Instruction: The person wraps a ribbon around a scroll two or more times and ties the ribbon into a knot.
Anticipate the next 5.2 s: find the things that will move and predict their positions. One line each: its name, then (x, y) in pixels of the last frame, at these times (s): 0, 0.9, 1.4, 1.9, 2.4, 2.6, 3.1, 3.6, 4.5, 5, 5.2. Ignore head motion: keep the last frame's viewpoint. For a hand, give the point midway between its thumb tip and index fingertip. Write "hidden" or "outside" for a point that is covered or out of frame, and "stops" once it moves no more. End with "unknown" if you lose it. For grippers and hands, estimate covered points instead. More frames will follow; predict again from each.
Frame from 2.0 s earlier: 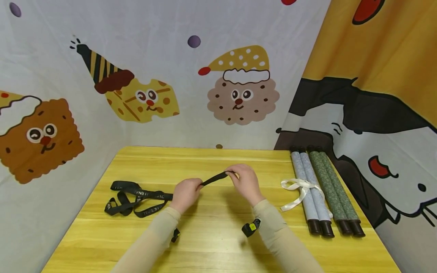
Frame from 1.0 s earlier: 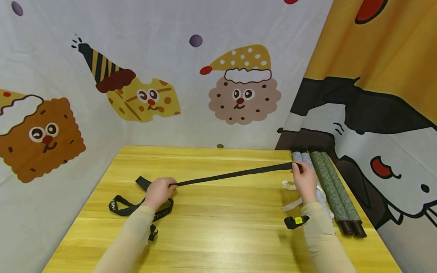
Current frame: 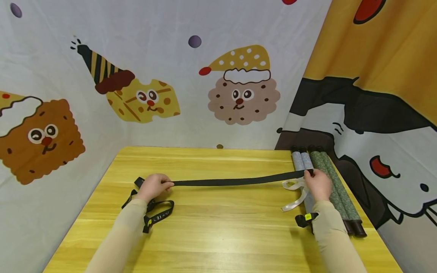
green patterned scroll: (337, 190) (337, 190) (337, 190) (335, 184) (334, 188) (334, 188) (340, 184) (310, 183) (265, 182) (246, 183) (243, 183)
right hand: (310, 176) (306, 170) (326, 175) (338, 186) (340, 196) (339, 197) (344, 194) unknown

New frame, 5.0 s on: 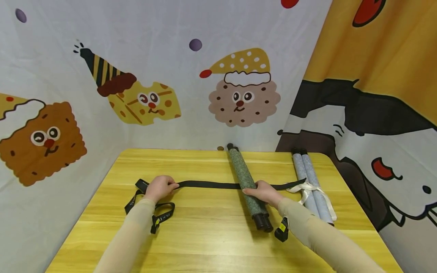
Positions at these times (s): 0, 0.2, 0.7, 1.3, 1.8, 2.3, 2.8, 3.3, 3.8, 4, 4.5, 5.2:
black ribbon: (190, 184) (191, 184) (191, 184) (192, 183) (192, 182) (192, 182) (198, 187) (207, 187) stops
green patterned scroll: (247, 184) (244, 185) (229, 189) stops
right hand: (251, 188) (246, 186) (237, 188) (241, 181) (264, 182) (267, 187) (287, 174) (318, 169) (323, 163) (299, 166) (261, 183) (273, 181)

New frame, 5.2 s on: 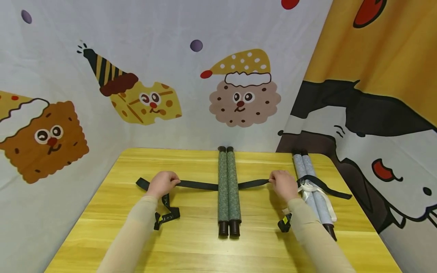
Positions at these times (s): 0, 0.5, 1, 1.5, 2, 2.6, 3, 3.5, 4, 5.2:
left hand: (180, 183) (176, 180) (174, 174) (169, 172) (163, 168) (169, 166) (181, 173) (183, 186) (186, 182) (179, 164)
right hand: (273, 181) (300, 173) (306, 169) (316, 164) (318, 162) (289, 170) (279, 177) (279, 187) (276, 189) (280, 169)

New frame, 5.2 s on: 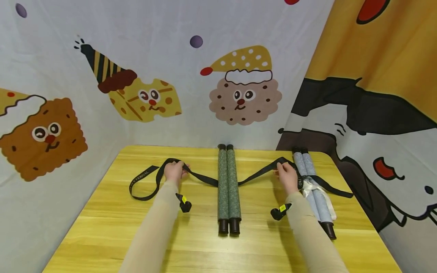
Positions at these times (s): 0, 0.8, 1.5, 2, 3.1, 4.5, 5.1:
black ribbon: (214, 183) (215, 180) (215, 180) (233, 151) (228, 156) stops
left hand: (179, 162) (191, 139) (213, 141) (229, 143) (227, 154) (223, 152) (224, 151)
right hand: (280, 168) (269, 143) (250, 129) (230, 129) (224, 130) (236, 141) (243, 141)

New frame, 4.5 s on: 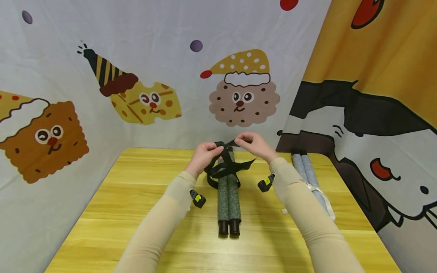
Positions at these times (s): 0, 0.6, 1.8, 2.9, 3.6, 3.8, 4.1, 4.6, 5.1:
left hand: (222, 153) (224, 152) (224, 152) (214, 150) (221, 158) (220, 157) (221, 157) (225, 159) (224, 159)
right hand: (236, 142) (242, 143) (225, 148) (229, 147) (228, 149) (226, 151) (224, 155) (225, 154) (235, 147)

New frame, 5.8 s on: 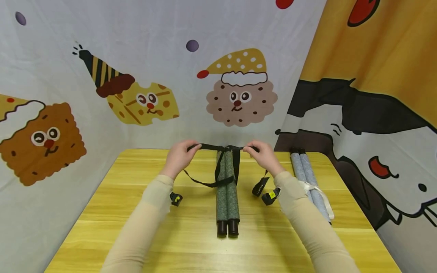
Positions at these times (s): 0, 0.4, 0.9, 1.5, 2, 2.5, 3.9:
black ribbon: (229, 150) (224, 162) (225, 178) stops
left hand: (202, 148) (176, 155) (164, 168) (154, 180) (152, 182) (152, 184) (182, 182)
right hand: (245, 150) (259, 160) (281, 173) (281, 180) (279, 186) stops

